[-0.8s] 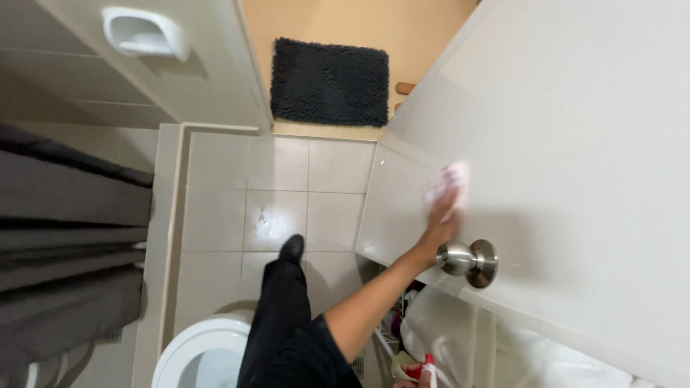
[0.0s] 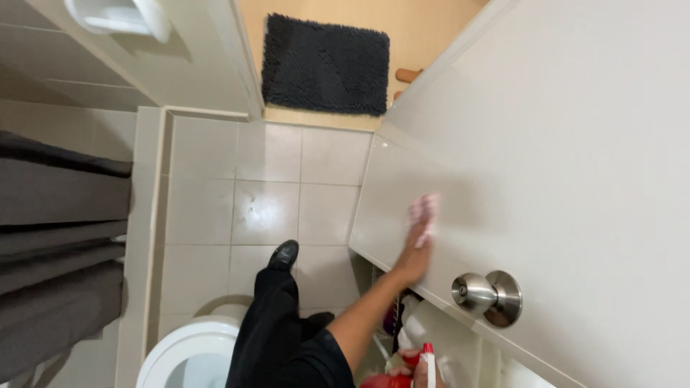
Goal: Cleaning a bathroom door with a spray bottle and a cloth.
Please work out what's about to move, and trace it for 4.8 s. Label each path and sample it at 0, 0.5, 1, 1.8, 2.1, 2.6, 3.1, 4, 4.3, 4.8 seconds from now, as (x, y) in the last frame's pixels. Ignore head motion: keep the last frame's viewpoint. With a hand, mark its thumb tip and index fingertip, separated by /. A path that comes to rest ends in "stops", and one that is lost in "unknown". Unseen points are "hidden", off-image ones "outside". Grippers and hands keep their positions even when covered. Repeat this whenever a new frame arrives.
pink and white striped cloth: (424, 217) (345, 240) (425, 243) (373, 180) (432, 205) (399, 190) (419, 181) (456, 137) (499, 111) (435, 148)
red spray bottle with white trigger head: (408, 372) (372, 300) (372, 298) (365, 279) (359, 252) (355, 287) (372, 278) (374, 282) (378, 274) (389, 224)
left hand: (430, 231)/(431, 198) (339, 249)/(343, 250) (422, 273)/(432, 251) (387, 182)/(387, 168) (393, 205)/(396, 189) (402, 199)/(404, 190) (417, 204)/(426, 188) (460, 154)/(463, 139) (508, 141)/(510, 118) (437, 147)/(437, 152)
right hand: (425, 375)/(412, 368) (389, 262)/(382, 273) (380, 282)/(376, 288) (383, 259)/(375, 264) (416, 234)/(415, 226) (375, 275)/(372, 276) (391, 268)/(384, 269) (408, 291)/(395, 284) (416, 279)/(402, 277) (430, 224)/(413, 225)

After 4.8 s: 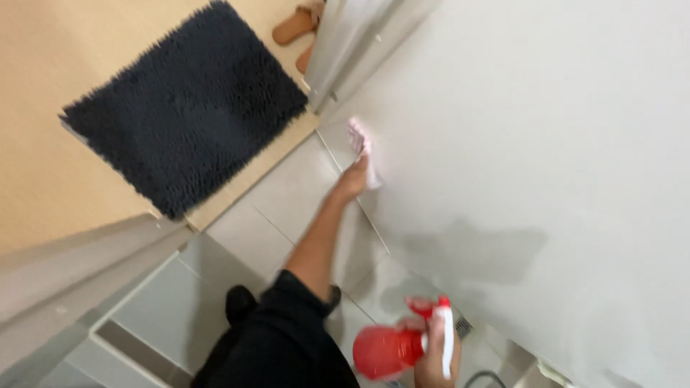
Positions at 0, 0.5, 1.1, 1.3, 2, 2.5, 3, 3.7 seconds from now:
pink and white striped cloth: (363, 151) (294, 222) (484, 19) (415, 49) (340, 106) (329, 105) (347, 164) (431, 148)
red spray bottle with white trigger head: (397, 345) (368, 206) (331, 283) (348, 262) (341, 231) (341, 225) (344, 219) (353, 236)
left hand: (366, 154)/(367, 151) (275, 224)/(290, 229) (488, 79)/(509, 42) (438, 89)/(436, 53) (349, 103)/(343, 94) (335, 110)/(325, 103) (344, 155)/(340, 154) (385, 126)/(373, 115)
right hand: (447, 317)/(419, 308) (385, 137)/(378, 156) (346, 231)/(352, 234) (360, 229)/(356, 239) (361, 207)/(351, 214) (361, 202)/(357, 208) (369, 193)/(364, 202) (398, 204)/(392, 194)

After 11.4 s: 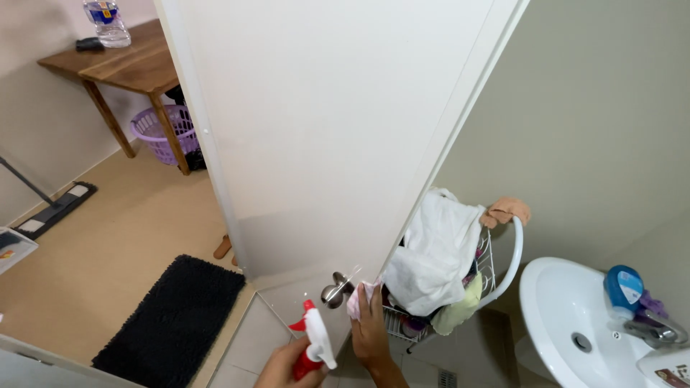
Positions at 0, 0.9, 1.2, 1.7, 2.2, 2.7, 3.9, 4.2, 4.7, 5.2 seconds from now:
pink and white striped cloth: (363, 297) (391, 338) (401, 343) (441, 177) (390, 262) (415, 207) (427, 287) (441, 327) (425, 253) (388, 282)
red spray bottle with white trigger head: hidden (381, 355) (380, 325) (365, 345) (326, 366) (326, 377) (300, 386) (336, 367) (378, 339) (357, 300)
white door with silver knob: (323, 151) (323, 151) (323, 151) (323, 151) (323, 151) (323, 151) (323, 151) (323, 151) (323, 151) (365, 183)
right hand: (357, 311)/(365, 283) (400, 340)/(376, 327) (411, 332)/(391, 324) (456, 176)/(472, 153) (382, 256)/(397, 251) (398, 205)/(411, 199) (438, 291)/(446, 273) (454, 328)/(462, 309) (431, 262)/(443, 229) (388, 274)/(390, 271)

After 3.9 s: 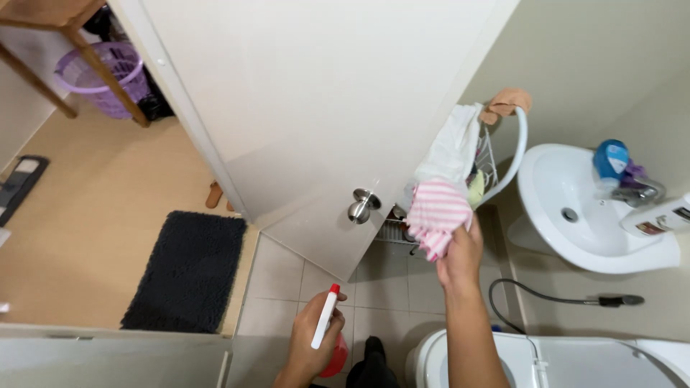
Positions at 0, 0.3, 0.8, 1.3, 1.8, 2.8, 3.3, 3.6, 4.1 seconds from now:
pink and white striped cloth: (438, 216) (455, 251) (436, 182) (389, 216) (384, 218) (380, 244) (421, 289) (413, 293) (362, 342)
red spray bottle with white trigger head: (331, 336) (365, 312) (396, 275) (368, 241) (363, 239) (372, 257) (426, 335) (420, 334) (415, 313)
white door with silver knob: (313, 119) (313, 119) (313, 119) (368, 110) (351, 97) (387, 130) (390, 187) stops
left hand: (338, 318)/(341, 298) (375, 293)/(376, 265) (395, 254)/(392, 243) (372, 227)/(371, 206) (366, 231)/(370, 210) (374, 256)/(381, 239) (436, 325)/(431, 303) (455, 348)/(418, 293) (381, 358)/(355, 320)
right hand: (450, 218)/(455, 198) (468, 250)/(474, 230) (444, 191)/(452, 153) (388, 209)/(389, 204) (373, 221)/(383, 210) (389, 257)/(385, 242) (433, 352)/(437, 308) (407, 330)/(410, 304) (408, 287)/(405, 281)

